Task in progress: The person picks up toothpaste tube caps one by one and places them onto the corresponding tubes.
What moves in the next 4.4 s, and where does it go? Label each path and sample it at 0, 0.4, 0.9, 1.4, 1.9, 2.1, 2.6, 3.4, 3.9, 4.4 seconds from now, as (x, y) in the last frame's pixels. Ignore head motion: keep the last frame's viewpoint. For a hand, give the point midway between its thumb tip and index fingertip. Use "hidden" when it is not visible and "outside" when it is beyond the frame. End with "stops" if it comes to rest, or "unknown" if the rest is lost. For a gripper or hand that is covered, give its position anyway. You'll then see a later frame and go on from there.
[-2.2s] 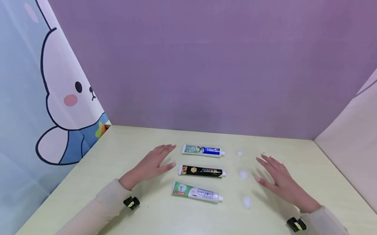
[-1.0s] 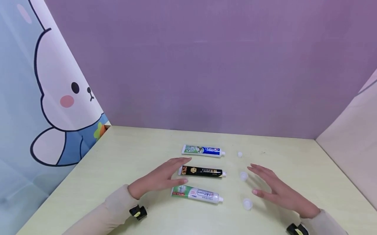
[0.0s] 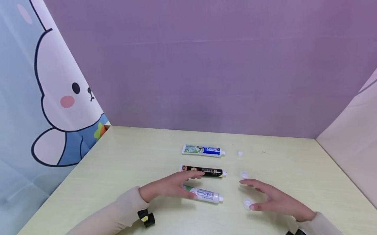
green and white toothpaste tube: (198, 193) (198, 193) (198, 193) (198, 193) (198, 194) (198, 194) (198, 194) (198, 191) (198, 184) (198, 172)
large white toothpaste cap: (248, 204) (248, 204) (248, 204) (248, 204) (247, 202) (247, 202) (247, 198) (245, 190) (243, 183) (242, 173)
left hand: (200, 185) (202, 190) (202, 192) (201, 195) (200, 197) (199, 198) (198, 198) (199, 195) (199, 187) (199, 175)
right hand: (246, 194) (245, 198) (245, 202) (246, 203) (247, 205) (246, 204) (246, 201) (246, 192) (242, 185) (241, 176)

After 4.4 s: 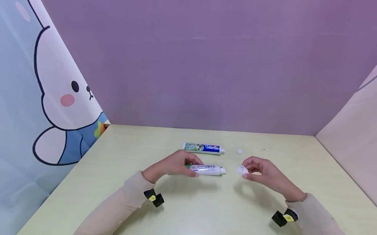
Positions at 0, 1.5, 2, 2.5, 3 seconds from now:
green and white toothpaste tube: (199, 170) (205, 161) stops
large white toothpaste cap: (242, 170) (235, 162) stops
left hand: (200, 172) (207, 164) stops
right hand: (241, 173) (234, 164) stops

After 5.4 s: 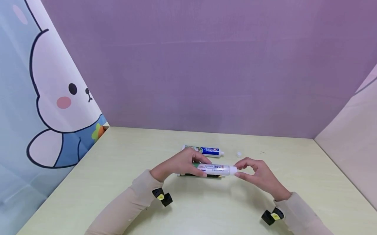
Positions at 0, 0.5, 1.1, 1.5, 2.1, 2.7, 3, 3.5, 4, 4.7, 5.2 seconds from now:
green and white toothpaste tube: (204, 168) (205, 169) (202, 174) stops
large white toothpaste cap: (233, 170) (234, 172) (232, 177) stops
left hand: (208, 171) (209, 171) (206, 177) stops
right hand: (234, 172) (236, 173) (234, 173) (231, 178) stops

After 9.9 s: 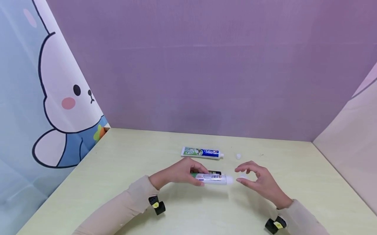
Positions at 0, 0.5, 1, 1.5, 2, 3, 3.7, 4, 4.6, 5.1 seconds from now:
green and white toothpaste tube: (201, 178) (199, 184) (198, 193) (198, 195) (198, 197) stops
large white toothpaste cap: (230, 180) (227, 186) (225, 197) (225, 200) stops
left hand: (206, 181) (202, 187) (200, 196) (201, 199) (200, 201) (200, 203) (200, 203) (200, 201) (200, 194) (201, 183)
right hand: (236, 176) (240, 174) (243, 172) (241, 173) (242, 174) (241, 178) stops

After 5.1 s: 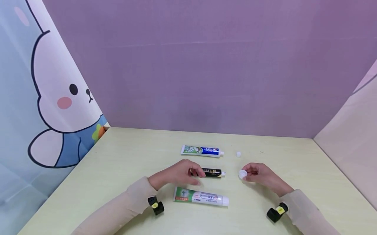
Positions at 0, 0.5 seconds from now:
left hand: (201, 181) (202, 173)

